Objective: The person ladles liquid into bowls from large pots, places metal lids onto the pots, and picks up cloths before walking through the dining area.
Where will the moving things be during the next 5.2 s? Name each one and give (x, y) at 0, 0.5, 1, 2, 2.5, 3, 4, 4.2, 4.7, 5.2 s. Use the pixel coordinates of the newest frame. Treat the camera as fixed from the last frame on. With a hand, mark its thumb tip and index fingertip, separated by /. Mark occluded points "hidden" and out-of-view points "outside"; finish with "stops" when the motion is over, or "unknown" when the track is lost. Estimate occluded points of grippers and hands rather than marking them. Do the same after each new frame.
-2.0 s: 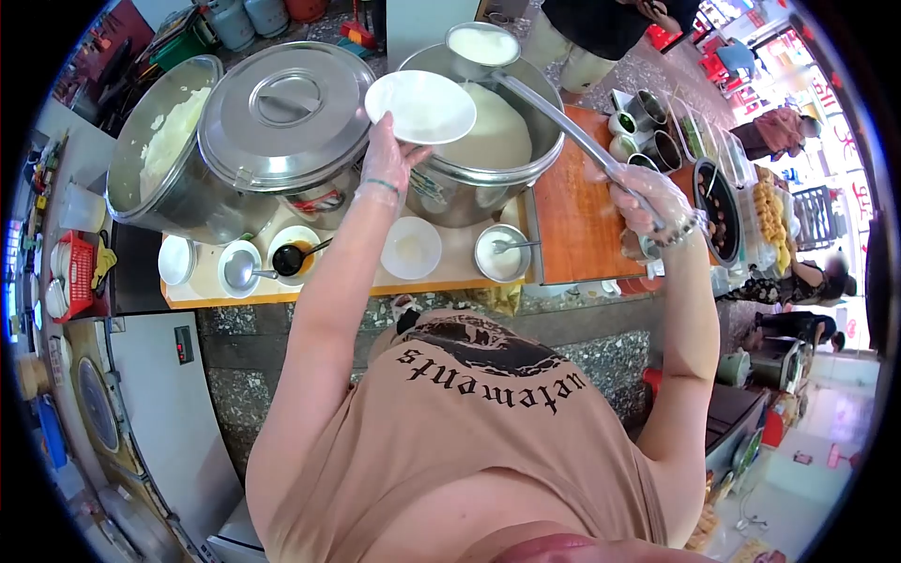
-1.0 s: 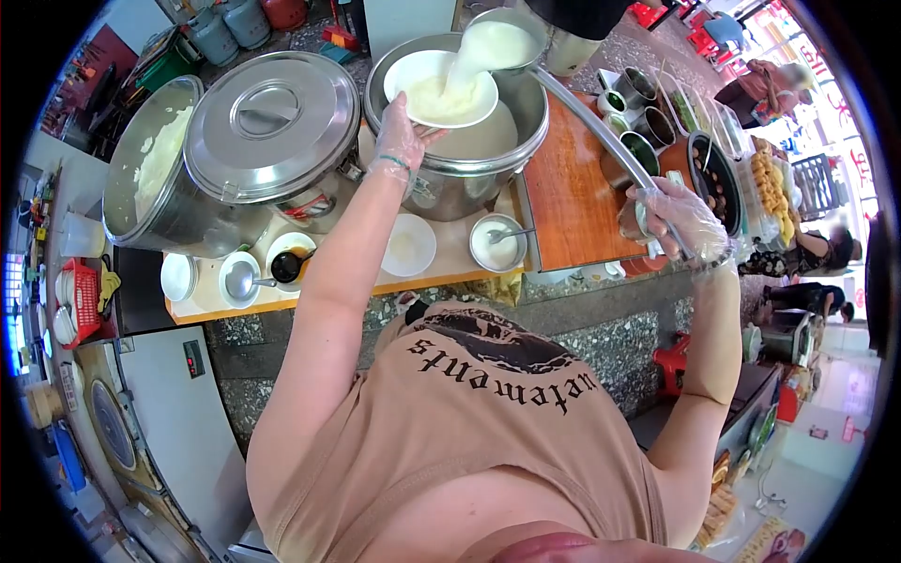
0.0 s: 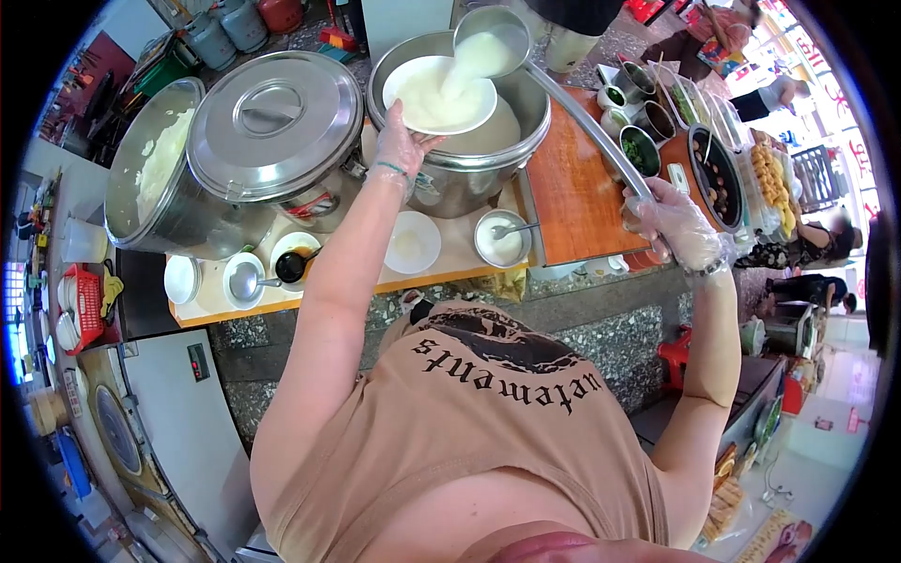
white bowl: (439, 96) (438, 97) (442, 96) (451, 120) (541, 138) (610, 141) (579, 148) (572, 144) stops
long steel ladle: (560, 96) (558, 71) (543, 77) (528, 122) (511, 85) (511, 85) (511, 85) (511, 85) (466, 101) (487, 109)
left hand: (398, 99)/(418, 102) (396, 100)/(417, 102) (399, 98)/(418, 102) (399, 109)/(429, 110) (500, 120)/(511, 126) (577, 125)/(583, 131) (558, 142)/(551, 151) (571, 182)/(559, 182) (444, 225)/(447, 220) (444, 262)/(443, 249)
right hand: (636, 202)/(630, 200) (634, 200)/(633, 194) (608, 221)/(618, 202) (551, 108)/(542, 113) (602, 80)/(584, 96) (661, 130)/(629, 126) (613, 129)/(606, 132) (593, 87)/(599, 67) (549, 110)/(556, 103) (563, 188)/(575, 179)

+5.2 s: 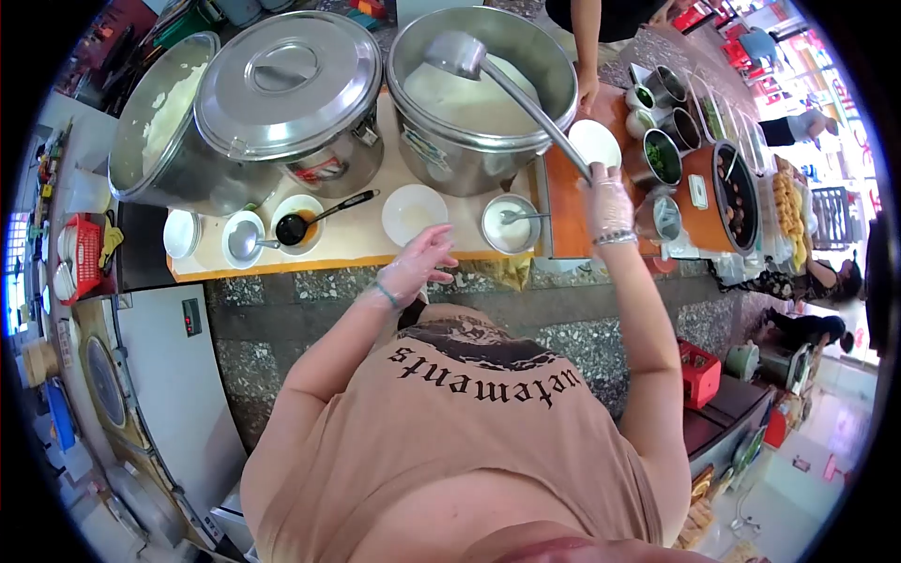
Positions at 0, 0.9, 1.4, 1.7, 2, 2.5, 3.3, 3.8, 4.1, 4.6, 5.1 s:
long steel ladle: (512, 89) (468, 236) (473, 208) (468, 205) (467, 203) stops
large steel pot lid: (287, 84) (287, 84) (287, 84) (287, 84) (287, 84) (290, 84) (497, 68) (488, 70) stops
left hand: (448, 243)/(448, 229) (409, 275)/(408, 264) (367, 188)/(372, 180) (371, 167)/(376, 163) (324, 97)/(323, 90) (288, 52)/(290, 53) (510, 52)/(508, 57) (492, 45)/(483, 37) (545, 81)/(544, 59) (611, 298)/(621, 295) (668, 408)/(689, 380)
right hand: (582, 183)/(595, 175) (533, 292)/(533, 287) (548, 205)/(546, 203) (538, 194)/(546, 184) (559, 183)/(548, 185) (557, 186)/(542, 187) (595, 132)/(586, 123) (565, 110)/(555, 105) (555, 168)/(548, 160) (584, 301)/(580, 291) (663, 421)/(686, 390)

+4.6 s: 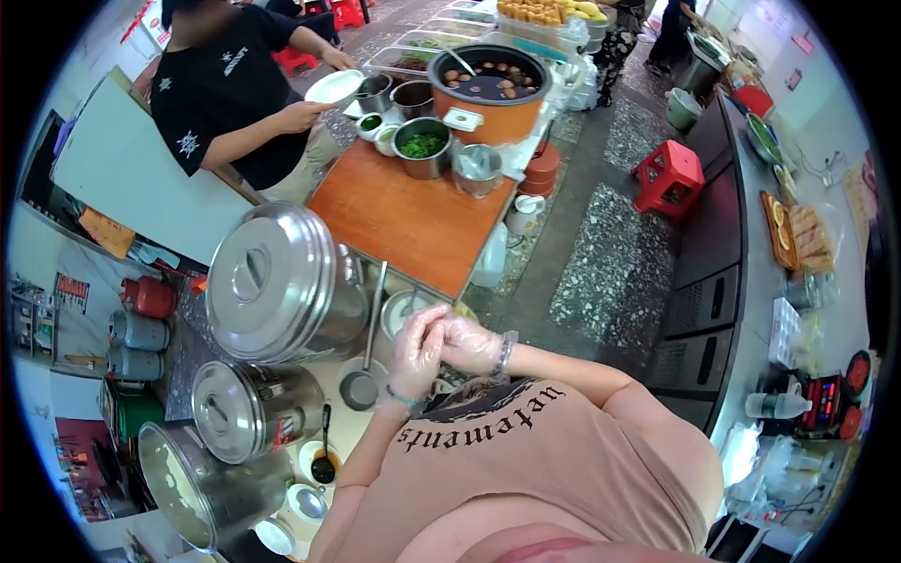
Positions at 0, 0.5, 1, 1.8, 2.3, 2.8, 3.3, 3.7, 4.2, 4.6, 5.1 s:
left hand: (435, 328)/(442, 314) (621, 286)/(601, 250) (587, 222)/(573, 191) (559, 129)/(556, 131) (585, 160)/(561, 163) (573, 137)/(567, 137) (571, 154)/(565, 144) (568, 80)/(558, 55) (606, 112)/(589, 86) (624, 127)/(614, 83) (603, 101)/(566, 60)
right hand: (430, 350)/(421, 348) (628, 301)/(618, 251) (585, 228)/(581, 163) (521, 112)/(520, 79) (558, 160)/(530, 99) (603, 135)/(563, 93) (566, 194)/(542, 169) (569, 107)/(519, 81) (566, 140)/(532, 122) (561, 89)/(529, 84) (620, 95)/(565, 53)

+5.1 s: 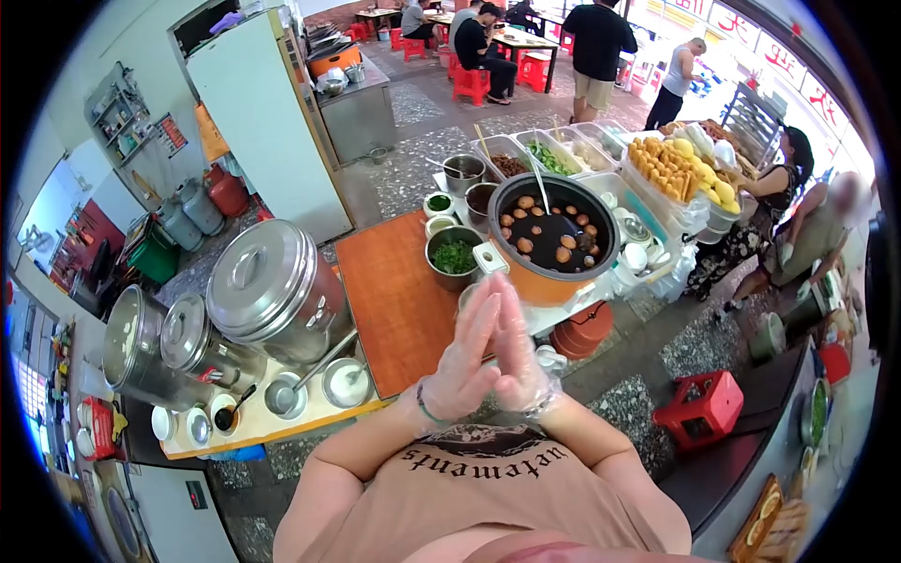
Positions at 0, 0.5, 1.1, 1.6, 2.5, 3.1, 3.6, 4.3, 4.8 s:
left hand: (505, 371)/(492, 299) (459, 319)/(445, 266) (529, 397)/(541, 384) (496, 409)/(515, 391) (446, 324)/(449, 288) (406, 300)/(411, 269) (617, 283)/(621, 257) (660, 255)/(651, 233) (684, 229)/(692, 207)
right hand: (505, 385)/(515, 282) (486, 396)/(491, 316) (492, 415)/(469, 399) (467, 393)/(462, 377) (403, 388)/(419, 324) (394, 391)/(389, 389) (580, 360)/(572, 361) (636, 353)/(626, 354) (681, 308)/(650, 292)

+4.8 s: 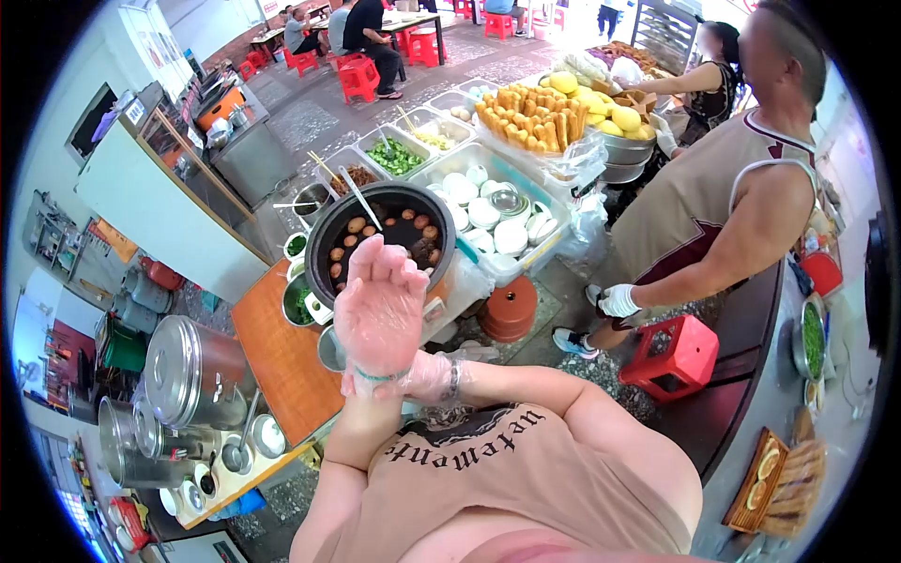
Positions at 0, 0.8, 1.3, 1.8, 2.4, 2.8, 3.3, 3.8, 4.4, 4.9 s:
left hand: (354, 287)/(375, 238) (318, 287)/(322, 247) (385, 298)/(378, 266) (388, 296)/(385, 268) (363, 298)/(394, 256) (332, 304)/(355, 257) (330, 305)/(347, 262) (350, 288)/(355, 262) (455, 313)/(463, 310) (460, 369)/(446, 363)
right hand: (380, 401)/(348, 379) (350, 382)/(337, 353) (356, 373)/(347, 346) (362, 374)/(355, 342) (397, 414)/(346, 361) (370, 418)/(333, 387) (366, 402)/(343, 365) (387, 382)/(385, 373) (404, 380)/(378, 363) (421, 387)/(405, 378)

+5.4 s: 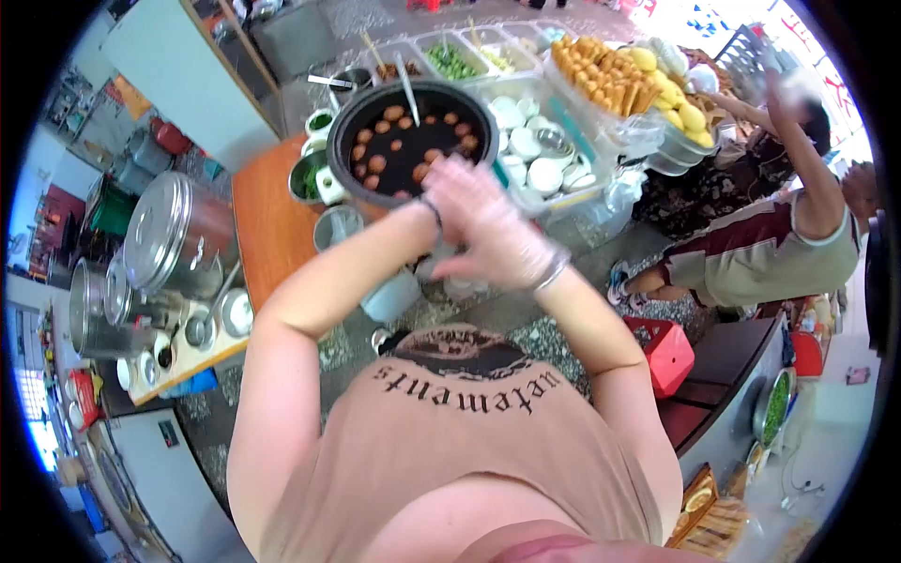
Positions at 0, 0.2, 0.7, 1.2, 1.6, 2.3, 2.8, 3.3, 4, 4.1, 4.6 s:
left hand: (479, 205)/(486, 198) (484, 240)/(492, 234) (444, 236)/(450, 221) (502, 299)/(509, 279) (504, 293)/(492, 230) (475, 285)/(475, 253) (482, 296)/(474, 284) (481, 287)/(483, 323) (497, 291)/(507, 262) (499, 299)/(507, 278) (425, 298)/(429, 282)
right hand: (445, 266)/(432, 180) (430, 286)/(410, 235) (468, 273)/(464, 250) (448, 261)/(434, 245) (482, 237)/(456, 220) (452, 297)/(443, 282) (461, 282)/(465, 238) (453, 312)/(423, 286) (450, 284)/(442, 264) (451, 297)/(441, 278) (398, 320)/(386, 308)

